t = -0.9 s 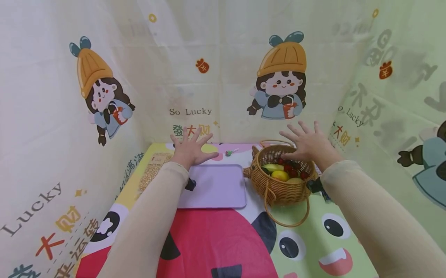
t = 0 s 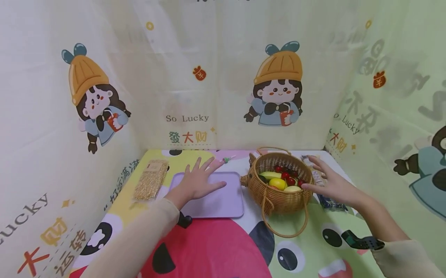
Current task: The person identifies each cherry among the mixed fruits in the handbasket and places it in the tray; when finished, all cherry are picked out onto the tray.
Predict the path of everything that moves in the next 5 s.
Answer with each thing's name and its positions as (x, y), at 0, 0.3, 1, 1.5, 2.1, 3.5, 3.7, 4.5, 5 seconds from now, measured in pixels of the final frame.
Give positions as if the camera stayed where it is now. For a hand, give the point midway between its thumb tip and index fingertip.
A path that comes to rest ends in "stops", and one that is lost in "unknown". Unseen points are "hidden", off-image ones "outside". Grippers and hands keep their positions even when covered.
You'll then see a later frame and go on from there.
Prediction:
red cherry: (285, 176) (285, 176) (285, 176) (285, 176) (285, 176) hidden hidden (276, 170) (236, 161)
right hand: (308, 170) (312, 180) (307, 180) stops

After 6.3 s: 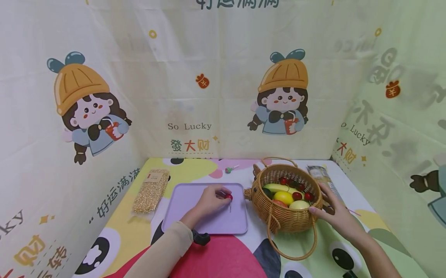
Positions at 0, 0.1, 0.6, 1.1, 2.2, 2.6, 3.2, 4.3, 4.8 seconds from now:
red cherry: (297, 196) (297, 196) (297, 196) (297, 196) (297, 196) (298, 197) hidden (274, 166) (232, 172)
left hand: (230, 200) (230, 200) (231, 197) (263, 185) (302, 187) (306, 196) (304, 196) (278, 168) (235, 174)

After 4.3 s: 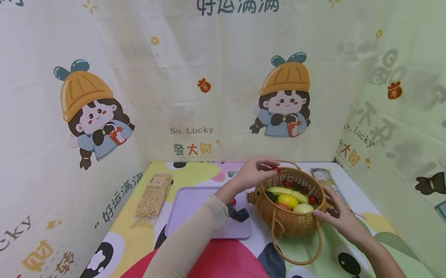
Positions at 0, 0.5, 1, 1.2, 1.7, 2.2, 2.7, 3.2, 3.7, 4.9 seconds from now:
red cherry: (276, 169) (235, 175) (217, 191) (214, 195) (210, 200) stops
left hand: (280, 171) (237, 177) (218, 192) (216, 197) (212, 203) (212, 203) (237, 193) (288, 192) (313, 196) (317, 204)

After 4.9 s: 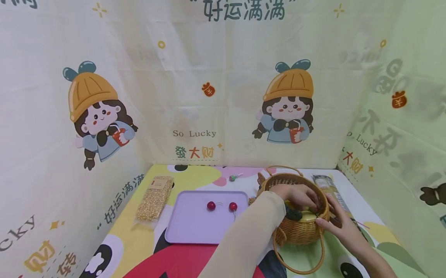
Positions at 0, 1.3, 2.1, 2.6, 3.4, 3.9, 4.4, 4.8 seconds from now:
red cherry: hidden (293, 188) (254, 186) (213, 190) (192, 202) stops
left hand: (320, 211) (300, 192) (258, 187) (216, 190) (194, 204) (194, 204) (233, 201) (278, 199)

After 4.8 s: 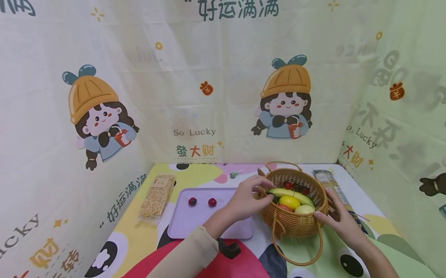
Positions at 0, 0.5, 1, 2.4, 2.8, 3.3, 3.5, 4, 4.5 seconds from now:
red cherry: (289, 186) hidden hidden hidden hidden (296, 192) (294, 193) (262, 195) (233, 209)
left hand: (275, 194) (296, 186) (300, 188) (294, 198) (300, 196) (306, 196) (302, 197) (268, 198) (236, 213)

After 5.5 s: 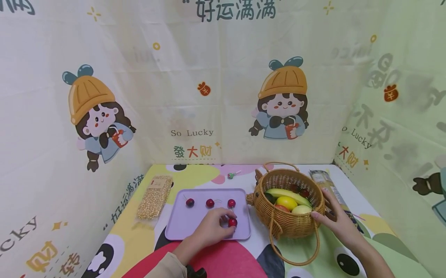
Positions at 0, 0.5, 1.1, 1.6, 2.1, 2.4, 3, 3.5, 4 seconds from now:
red cherry: (304, 194) (304, 194) (304, 194) (304, 194) hidden hidden hidden (297, 185) (291, 187)
left hand: (236, 227) (244, 215) (284, 192) (299, 185) (304, 188) (305, 190) (297, 196) (301, 190) (298, 191)

